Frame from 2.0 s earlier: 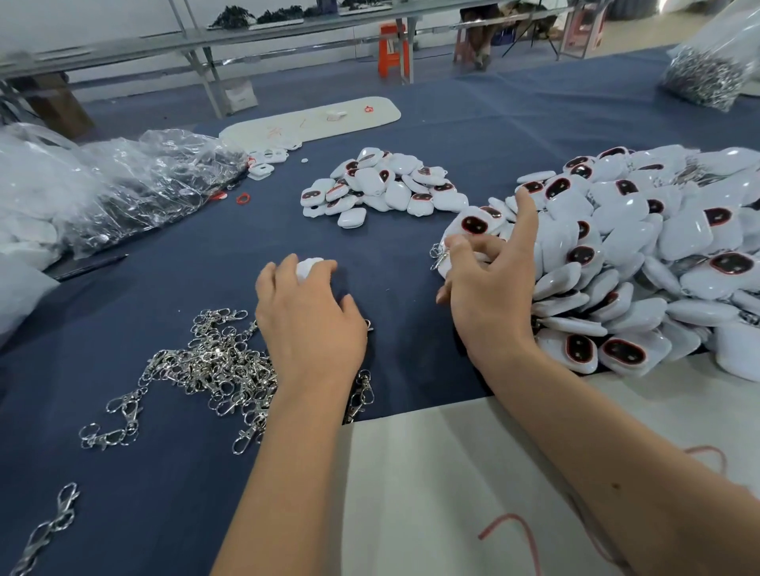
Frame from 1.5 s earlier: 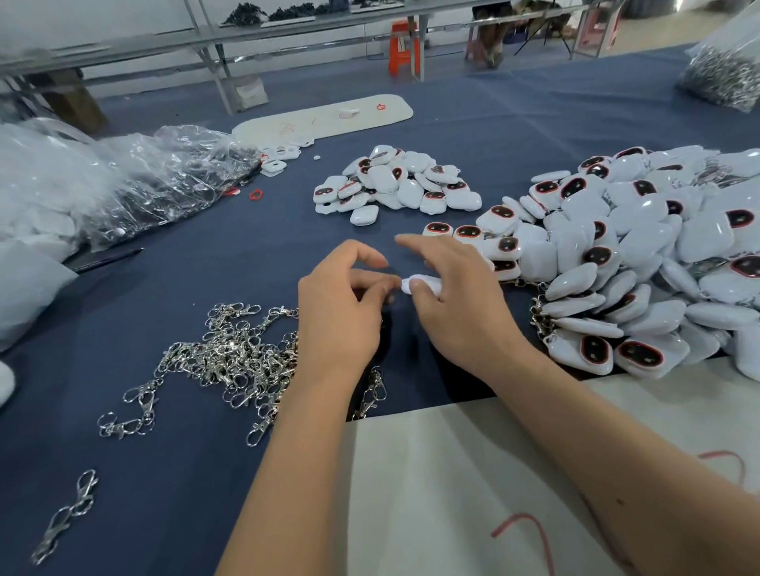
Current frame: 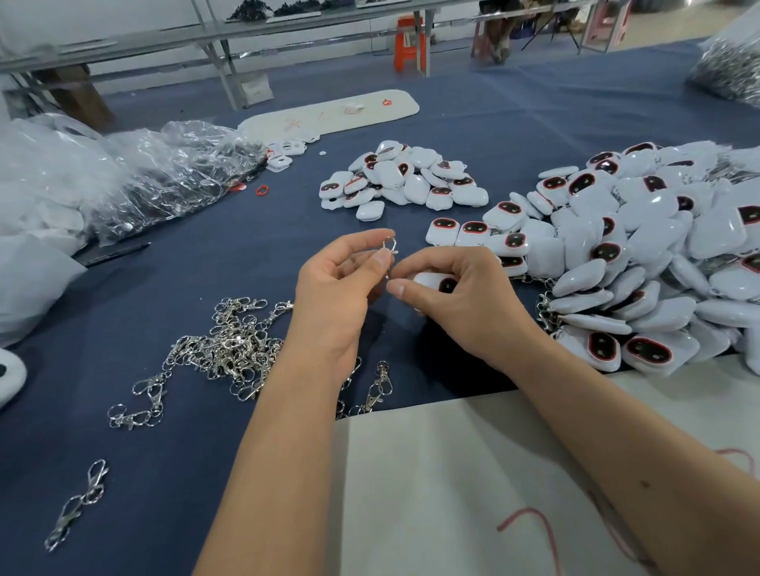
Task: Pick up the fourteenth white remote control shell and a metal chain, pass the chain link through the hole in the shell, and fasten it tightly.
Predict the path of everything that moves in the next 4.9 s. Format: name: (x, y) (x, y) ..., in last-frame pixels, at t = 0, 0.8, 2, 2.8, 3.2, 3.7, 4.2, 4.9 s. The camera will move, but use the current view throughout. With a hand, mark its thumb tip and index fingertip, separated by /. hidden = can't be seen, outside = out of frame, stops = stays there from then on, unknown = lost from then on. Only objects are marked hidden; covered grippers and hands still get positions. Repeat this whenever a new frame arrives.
white remote control shell: (435, 284) (454, 274) (452, 273) (450, 276) (453, 274) (444, 277) (446, 277) (453, 274)
metal chain with clasp: (389, 251) (401, 268) (401, 267) (405, 277) (405, 258) (405, 265) (406, 264) (407, 254)
left hand: (383, 259)/(392, 239) (387, 271)/(388, 266) (402, 273)/(400, 274) (398, 279)/(403, 282) (400, 266)/(403, 265) (397, 271)/(403, 271) (397, 271)/(403, 272) (402, 261)/(404, 259)
right hand: (391, 283)/(393, 283) (420, 261)/(416, 261) (413, 268)/(409, 259) (412, 272)/(406, 269) (416, 261)/(407, 262) (417, 259)/(403, 257) (416, 265)/(408, 265) (416, 257)/(411, 259)

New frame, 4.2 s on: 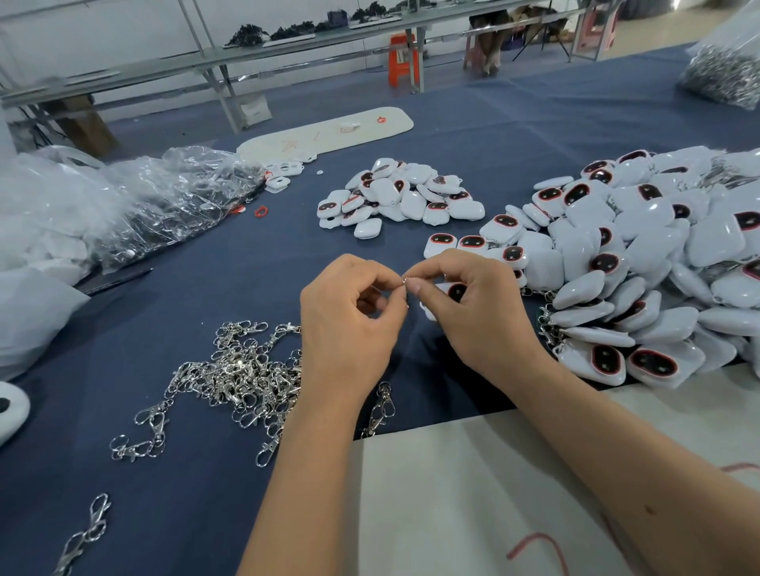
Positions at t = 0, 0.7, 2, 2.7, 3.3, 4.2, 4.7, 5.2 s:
white remote control shell: (444, 296) (450, 293) (444, 304) (438, 306) (449, 302) (443, 299) (444, 264) (439, 272)
metal chain with clasp: (404, 283) (405, 273) (401, 304) (411, 288) (407, 303) (409, 287) (413, 306) (417, 305)
left hand: (395, 290)/(401, 291) (400, 281)/(401, 278) (388, 303)/(396, 309) (399, 288)/(409, 295) (395, 295)/(404, 301) (397, 273)/(406, 281) (392, 292)/(405, 306) (398, 297)/(410, 308)
right hand: (414, 283)/(406, 284) (413, 276)/(409, 278) (407, 300)/(407, 306) (420, 280)/(415, 290) (414, 296)/(408, 302) (414, 275)/(407, 280) (423, 273)/(435, 265) (425, 272)/(421, 243)

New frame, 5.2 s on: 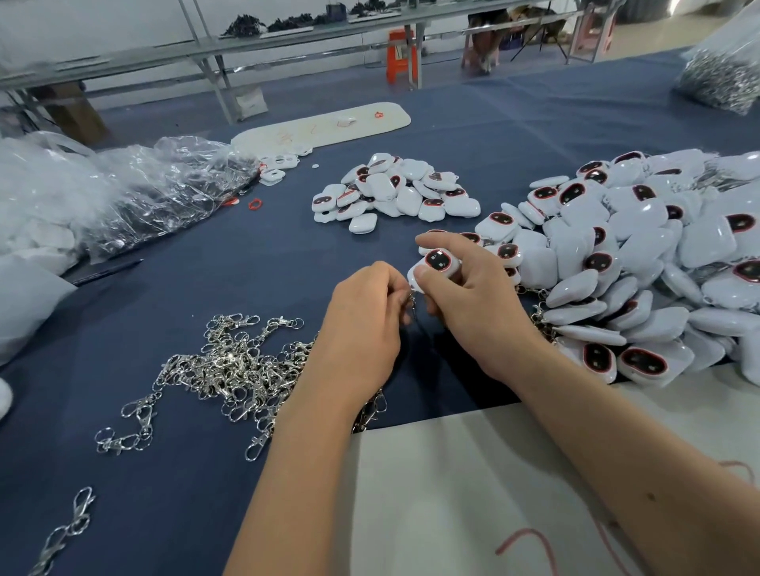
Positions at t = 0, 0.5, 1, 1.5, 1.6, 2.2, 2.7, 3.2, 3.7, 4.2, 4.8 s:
white remote control shell: (433, 268) (434, 273) (444, 264) (437, 264) (435, 266) (408, 281) (429, 260) (414, 259) (422, 252) (417, 254) (416, 257)
metal chain with clasp: (411, 300) (411, 303) (418, 286) (416, 284) (415, 283) (403, 282) (393, 282) (377, 296) (382, 283) (386, 270) (368, 269)
left hand: (392, 292)/(404, 303) (391, 292)/(400, 300) (400, 288)/(409, 280) (402, 285)/(411, 272) (402, 285)/(409, 271) (375, 307)/(386, 312) (385, 270)/(389, 265) (374, 282)/(382, 280) (385, 257)/(395, 269) (377, 269)/(384, 280) (385, 270)/(397, 268)
right hand: (420, 268)/(416, 239) (423, 275)/(414, 256) (430, 264)/(426, 257) (430, 255)/(426, 254) (428, 257)/(424, 257) (387, 302)/(390, 279) (407, 262)/(416, 257) (407, 268)/(408, 257) (410, 265)/(422, 250) (411, 267)/(413, 255) (411, 266)/(414, 258)

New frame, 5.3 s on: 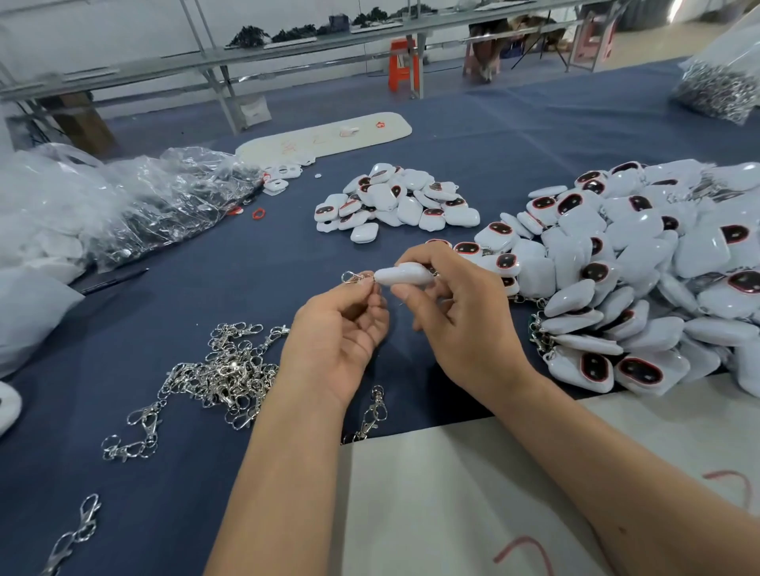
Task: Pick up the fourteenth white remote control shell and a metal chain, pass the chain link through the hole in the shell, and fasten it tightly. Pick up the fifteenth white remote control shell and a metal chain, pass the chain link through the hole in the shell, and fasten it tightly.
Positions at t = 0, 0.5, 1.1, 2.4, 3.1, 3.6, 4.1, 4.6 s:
white remote control shell: (404, 276) (410, 269) (448, 249) (533, 246) stops
metal chain with clasp: (354, 278) (374, 286) (397, 266) hidden hidden hidden hidden hidden
white remote control shell: (365, 233) (365, 233) (365, 233) (364, 247) (399, 286) (432, 324) (446, 301) (445, 302)
metal chain with clasp: hidden hidden hidden hidden (374, 286) (393, 287) (400, 293) (408, 302)
left hand: (374, 286)/(378, 281) (384, 298)/(386, 288) (372, 285)/(376, 279) (339, 327)/(343, 323) (352, 276)/(355, 274) (382, 287)/(376, 277) (386, 303)/(385, 291) (400, 296)/(405, 301)
right hand: (402, 283)/(403, 276) (411, 277)/(409, 268) (447, 250)/(457, 242) (353, 278)/(342, 245) (430, 300)/(419, 293) (402, 279)/(401, 306) (418, 283)/(415, 288) (416, 291)/(405, 295)

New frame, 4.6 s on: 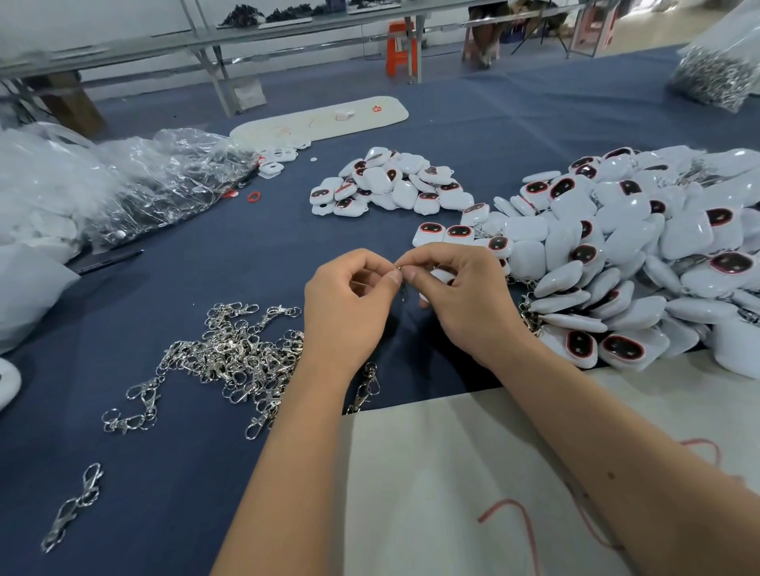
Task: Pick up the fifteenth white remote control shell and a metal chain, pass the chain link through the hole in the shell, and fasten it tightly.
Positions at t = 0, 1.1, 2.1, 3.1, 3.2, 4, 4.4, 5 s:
metal chain with clasp: (401, 283) (399, 284) (400, 289) (401, 289) (400, 290) (408, 273) (409, 275) (404, 265)
left hand: (393, 276)/(398, 281) (391, 275)/(394, 280) (390, 274)/(394, 282) (381, 278)/(392, 283) (379, 279)/(392, 286) (389, 258)/(402, 268) (393, 265)/(401, 272) (387, 264)/(401, 269)
right hand: (409, 272)/(398, 275) (401, 269)/(395, 275) (404, 272)/(398, 276) (406, 276)/(398, 285) (406, 277)/(400, 283) (417, 257)/(410, 265) (413, 257)/(410, 265) (412, 262)/(407, 271)

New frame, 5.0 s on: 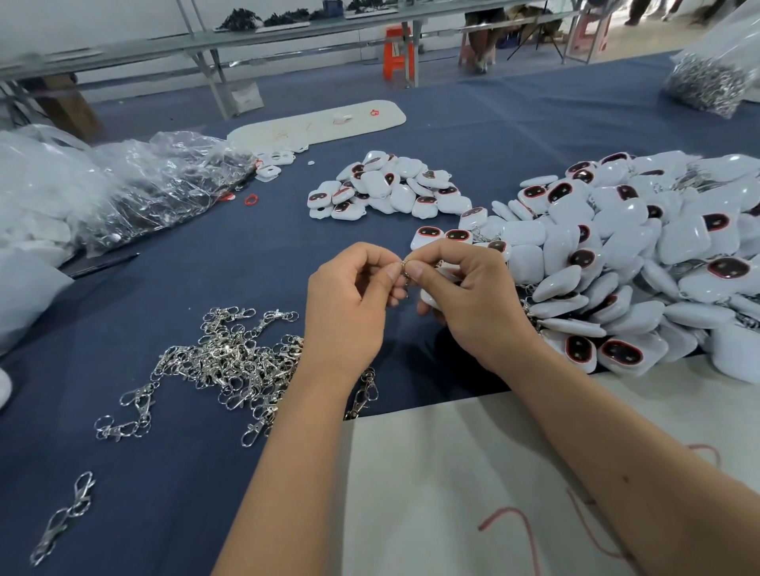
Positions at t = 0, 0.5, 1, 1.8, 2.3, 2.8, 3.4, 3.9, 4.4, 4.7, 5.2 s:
white remote control shell: (436, 289) (440, 282) (434, 258) (436, 265) (433, 269) (435, 263) (428, 263) (424, 257) (423, 266) (426, 250) (421, 261)
metal chain with clasp: (403, 268) (408, 269) (409, 291) (414, 299) (410, 300) (411, 279) (402, 278) (394, 278) (396, 288) (395, 280) (392, 267)
left hand: (386, 268)/(399, 273) (395, 260)/(403, 270) (390, 278)/(401, 291) (390, 287)/(404, 298) (389, 290)/(402, 299) (398, 277)/(405, 285) (402, 271)/(405, 267) (388, 268)/(389, 261) (381, 286)/(400, 285) (396, 272)/(400, 270) (382, 273)/(388, 275)
right hand: (411, 266)/(405, 275) (413, 260)/(408, 270) (421, 256)/(420, 238) (432, 257)/(424, 258) (430, 264)/(422, 263) (433, 261)/(426, 261) (425, 249)/(417, 251) (419, 253)/(413, 247) (412, 260)/(411, 260) (426, 261)/(413, 240) (415, 265)/(409, 248)

